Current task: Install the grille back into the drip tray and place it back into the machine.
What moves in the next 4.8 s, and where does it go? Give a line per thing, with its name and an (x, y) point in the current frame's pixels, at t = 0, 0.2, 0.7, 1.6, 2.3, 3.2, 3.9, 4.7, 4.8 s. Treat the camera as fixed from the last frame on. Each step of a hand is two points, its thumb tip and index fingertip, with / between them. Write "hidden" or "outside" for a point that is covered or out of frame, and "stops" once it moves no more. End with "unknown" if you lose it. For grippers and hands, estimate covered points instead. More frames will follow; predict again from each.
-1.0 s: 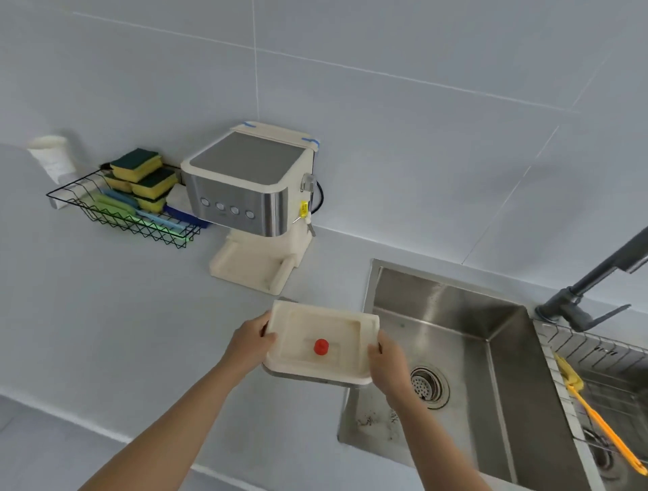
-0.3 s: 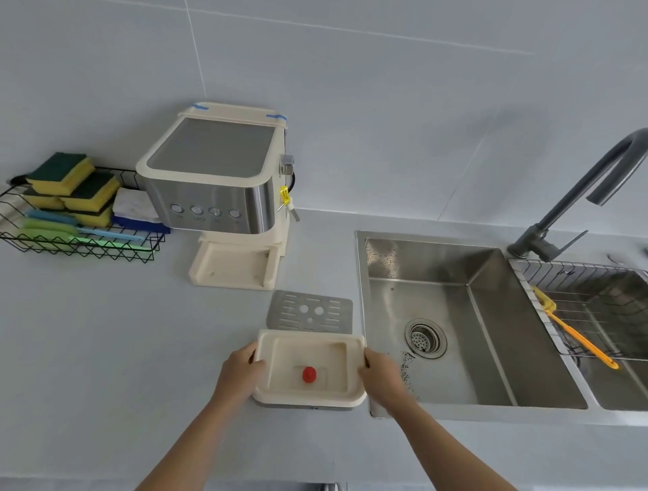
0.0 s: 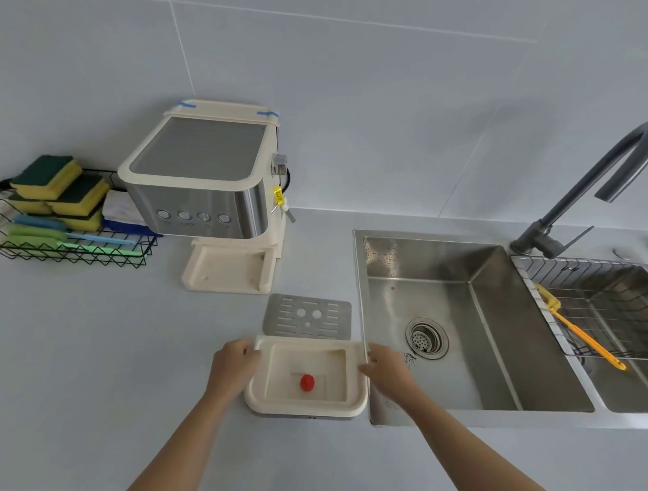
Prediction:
cream plastic drip tray with red float: (308, 378) (306, 380) (306, 380) (306, 380) (306, 380) (306, 380) (307, 378) (290, 356) (285, 344)
slotted metal grille: (308, 316) (308, 316) (310, 318) (308, 313) (316, 338) (306, 375) (307, 374) (290, 350) (286, 338)
left hand: (253, 354)/(250, 359) (271, 323)/(266, 300) (286, 334)/(293, 287) (289, 320)/(283, 292) (291, 333)/(275, 319) (281, 358)/(262, 335) (275, 371)/(260, 351) (256, 358)/(230, 327) (251, 349)/(224, 318)
right hand: (364, 365)/(358, 362) (351, 330)/(356, 304) (335, 340)/(331, 296) (338, 325)/(334, 294) (349, 329)/(355, 312) (337, 372)/(356, 346) (332, 387)/(349, 364) (315, 366)/(332, 332) (310, 353)/(324, 319)

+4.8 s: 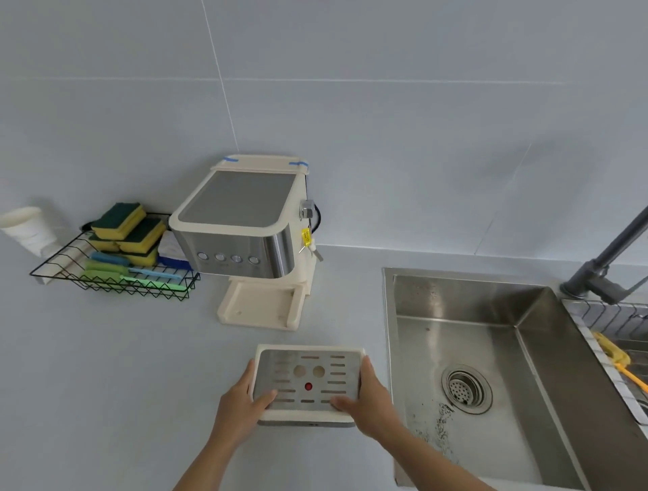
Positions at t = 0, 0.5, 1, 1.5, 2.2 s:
cream plastic drip tray with red float: (309, 386) (275, 348) (258, 337) (262, 331) (266, 326)
slotted metal grille: (309, 380) (273, 341) (252, 329) (257, 322) (262, 315)
left hand: (274, 388)/(251, 355) (240, 349)/(217, 322) (224, 331)/(204, 303) (230, 324)/(214, 299) (237, 307)/(233, 299)
right hand: (332, 397)/(348, 362) (298, 353)/(308, 321) (272, 336)/(298, 306) (274, 332)/(291, 308) (281, 315)/(292, 311)

